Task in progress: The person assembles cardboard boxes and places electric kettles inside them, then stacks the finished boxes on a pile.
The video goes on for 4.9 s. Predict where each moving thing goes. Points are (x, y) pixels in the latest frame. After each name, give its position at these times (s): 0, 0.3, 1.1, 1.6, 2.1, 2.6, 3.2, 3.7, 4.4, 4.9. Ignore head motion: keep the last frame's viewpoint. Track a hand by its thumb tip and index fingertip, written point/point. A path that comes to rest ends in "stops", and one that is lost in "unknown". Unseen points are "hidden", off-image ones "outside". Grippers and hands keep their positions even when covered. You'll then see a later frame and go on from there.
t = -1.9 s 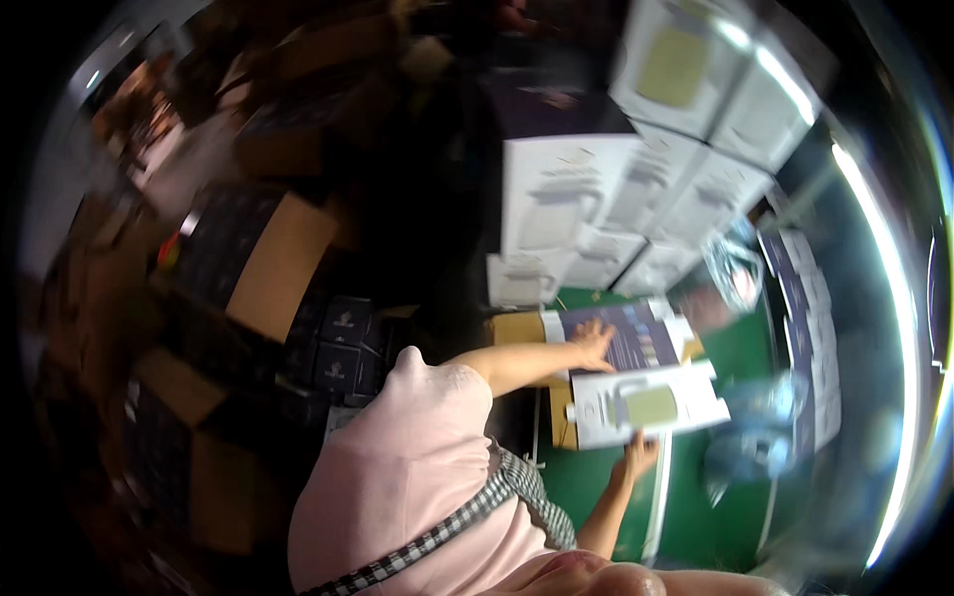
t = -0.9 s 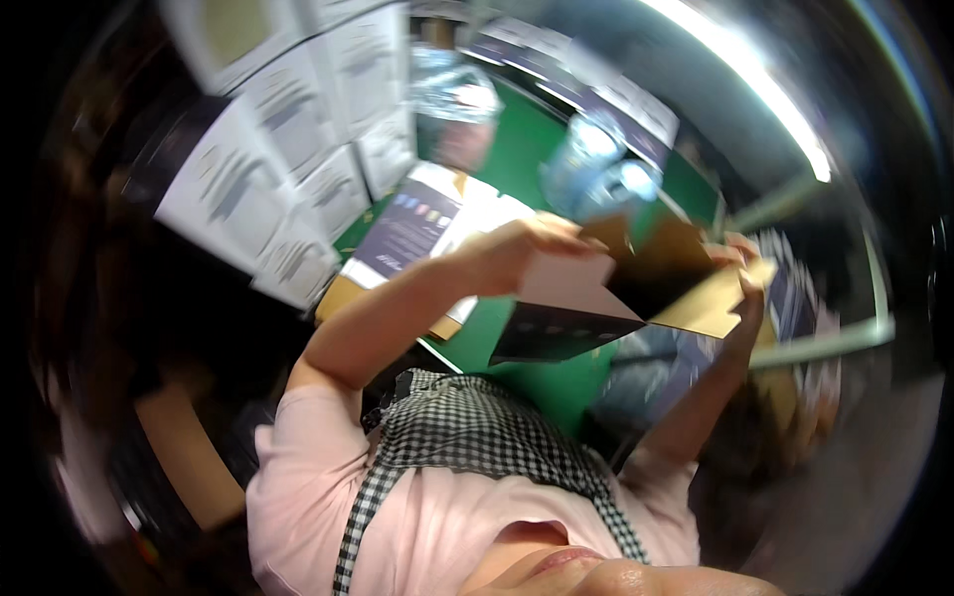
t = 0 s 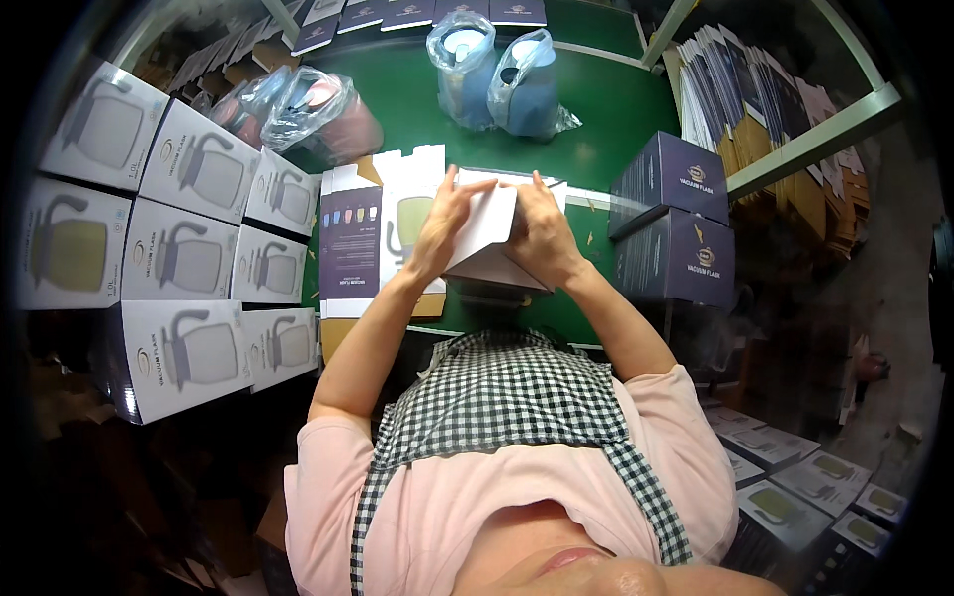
purple and white flask box: (499, 238) (505, 236) (568, 167) (591, 198) (615, 200) (589, 199) (556, 199) (543, 207) (544, 223) (537, 216)
blue kettle in plastic bag: (526, 89) (526, 89) (526, 89) (541, 89) (466, 90) (558, 143) (555, 214) hidden hidden hidden
left hand: (472, 201)/(482, 171) (505, 233)/(466, 164) (418, 199)/(420, 189) (537, 92)/(527, 91) (370, 80)/(339, 33) (453, 66)/(452, 68) (515, 227)/(517, 188) (567, 209)/(531, 162) (507, 248)/(510, 198) (500, 255)/(507, 222)
right hand: (510, 224)/(503, 201) (567, 204)/(558, 201) (547, 245)/(555, 220) (567, 250)/(564, 227) (551, 263)/(546, 244) (552, 279)/(547, 262) (581, 252)/(636, 213) (579, 185)/(588, 164) (553, 270)/(562, 205) (540, 262)/(548, 210)

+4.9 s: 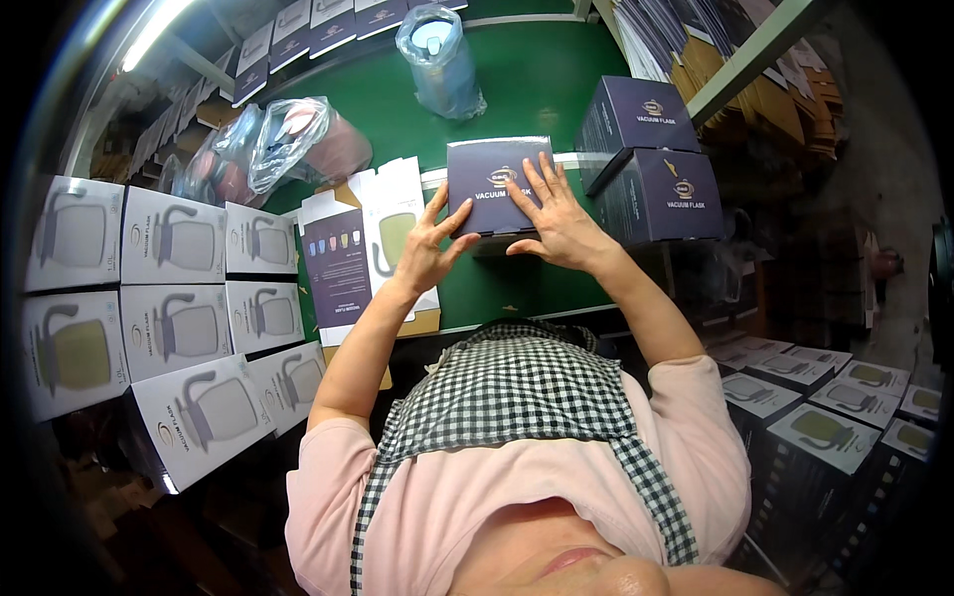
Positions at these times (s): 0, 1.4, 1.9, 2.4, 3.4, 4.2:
purple and white flask box: (499, 191) (503, 186) (486, 184) (481, 187) (664, 237) (665, 243)
left hand: (474, 239)/(472, 204) (486, 164)/(457, 134) (464, 153)/(452, 131) (461, 162)/(448, 144) (516, 70)/(514, 86) (532, 87)/(531, 108)
right hand: (516, 235)/(509, 182) (499, 244)/(500, 216) (494, 246)/(500, 231) (490, 228)/(559, 213) (681, 292)/(690, 282) (712, 323)/(712, 306)

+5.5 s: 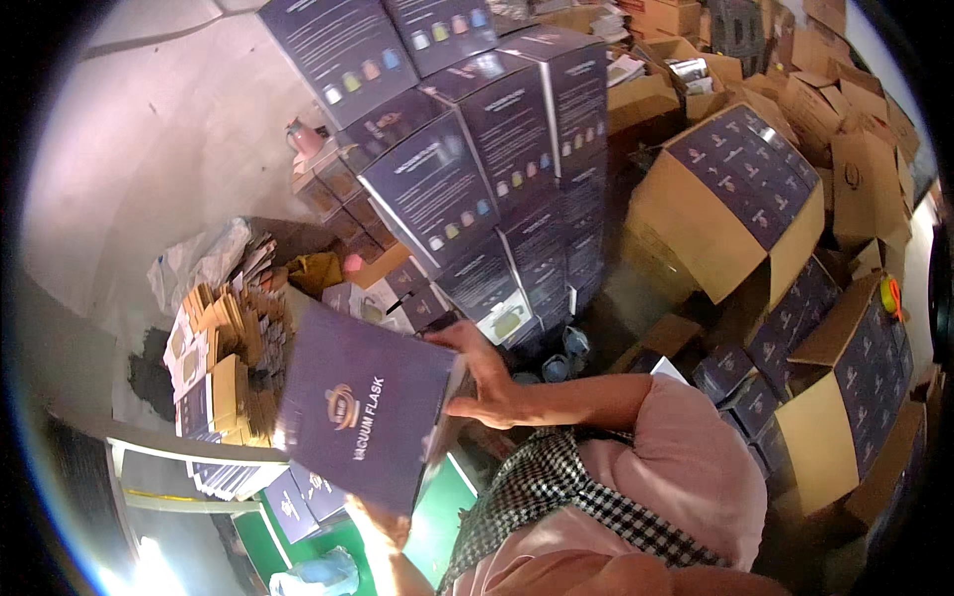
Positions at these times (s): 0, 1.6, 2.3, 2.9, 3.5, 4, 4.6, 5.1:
purple and white flask box: (365, 410) hidden outside outside outside outside outside hidden
left hand: (412, 479)/(372, 451) (539, 25)/outside outside (511, 12)/outside (230, 142)/(256, 150) (270, 102)/(295, 92) (271, 125)/(291, 133) (329, 477)/(335, 490)
right hand: (441, 404)/(436, 340) outside outside outside outside (446, 17)/outside outside/(461, 9) (511, 36)/(500, 23)

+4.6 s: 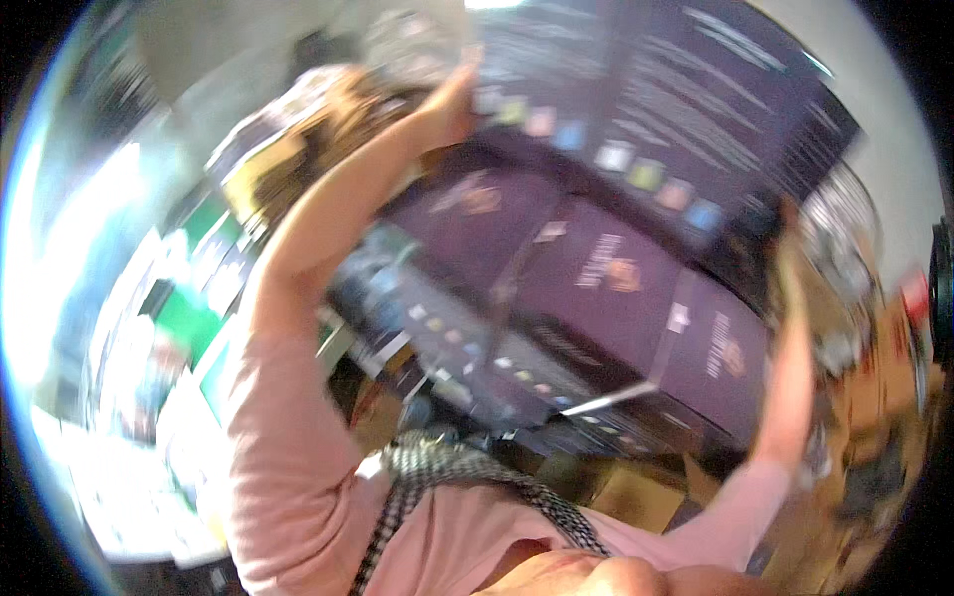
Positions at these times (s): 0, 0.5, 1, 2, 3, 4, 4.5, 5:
purple flask box with torn lid: (276, 287) (276, 287) (282, 282) (829, 520) (738, 298) stops
purple and white flask box: (236, 249) (236, 249) (236, 249) hidden hidden (262, 272) (262, 277) (266, 207)
left hand: (468, 52)/(495, 79) (230, 284)/(228, 290) (243, 290)/(249, 290) unknown
right hand: (803, 196)/(783, 195) (727, 314)/(757, 278) (274, 274)/(295, 266) unknown

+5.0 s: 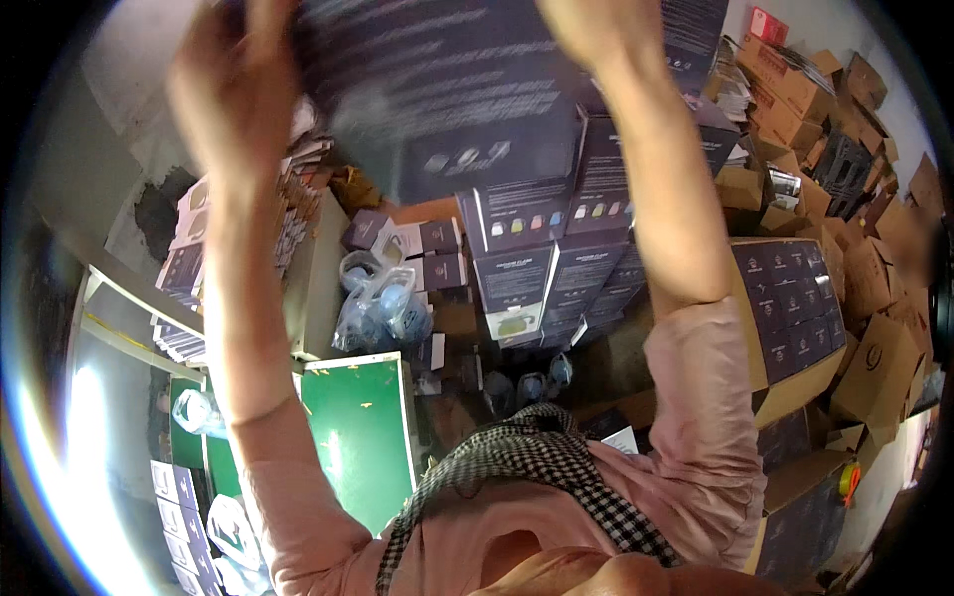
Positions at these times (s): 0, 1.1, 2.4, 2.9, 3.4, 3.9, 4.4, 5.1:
purple and white flask box: (440, 89) (541, 53) hidden hidden hidden hidden hidden hidden
purple and white flask box: (353, 549) (353, 549) (303, 583) (299, 436) (265, 447) (292, 501) (287, 514) (302, 497)
left hand: outside/(255, 19) (461, 194)/(419, 168) outside (272, 437)/(232, 439) (239, 517)/(226, 543) (262, 519)/(265, 518) (256, 543)/(261, 536) (292, 504)/(252, 522)
right hand: outside (708, 78)/(705, 70) (242, 427)/(248, 445) (195, 397)/(195, 405) (208, 411)/(183, 405) (283, 492)/(233, 489) (300, 527)/(239, 517) (305, 446)/(316, 448)

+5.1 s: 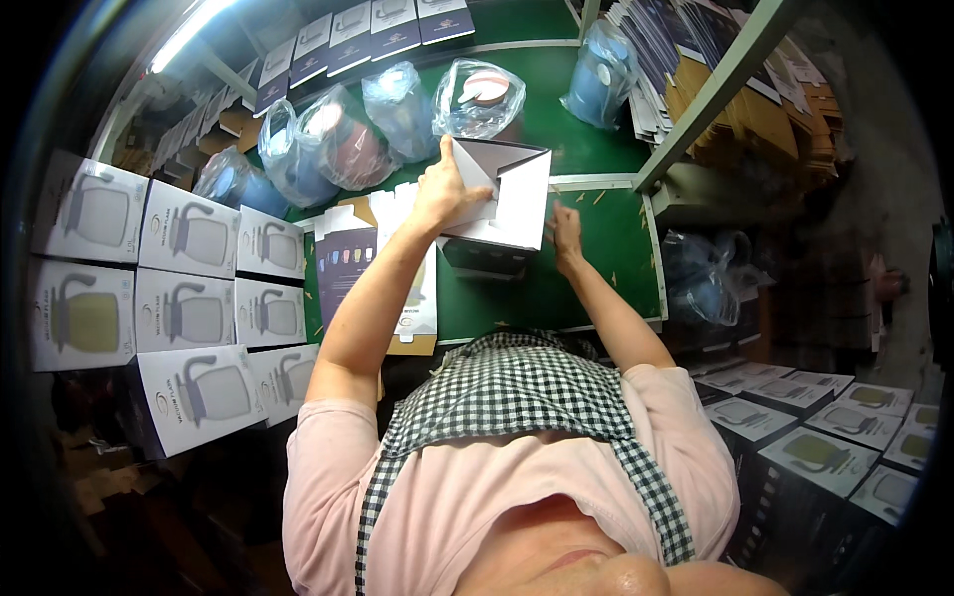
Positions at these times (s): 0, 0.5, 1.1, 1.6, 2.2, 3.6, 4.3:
purple and white flask box: (496, 206) (664, 197) (670, 220) (647, 238) (618, 263) (594, 203) (594, 203)
blue kettle in plastic bag: (599, 77) (599, 77) (611, 74) (634, 124) (696, 142) (607, 210) (607, 210)
pink kettle in plastic bag: (480, 103) (480, 103) (480, 103) (480, 103) (480, 103) (420, 217) (318, 292)
left hand: (487, 196)/(444, 136) (508, 208)/(510, 200) (602, 57)/(593, 55) (552, 107)/(577, 77) (643, 150)/(646, 135) (409, 232)/(397, 228) (327, 306)/(304, 321)
right hand: (557, 200)/(553, 209) (654, 242)/(668, 235) (634, 272)/(634, 262) (589, 261)/(585, 243) (591, 272)/(592, 260) (491, 279)/(481, 273) (428, 258)/(436, 249)

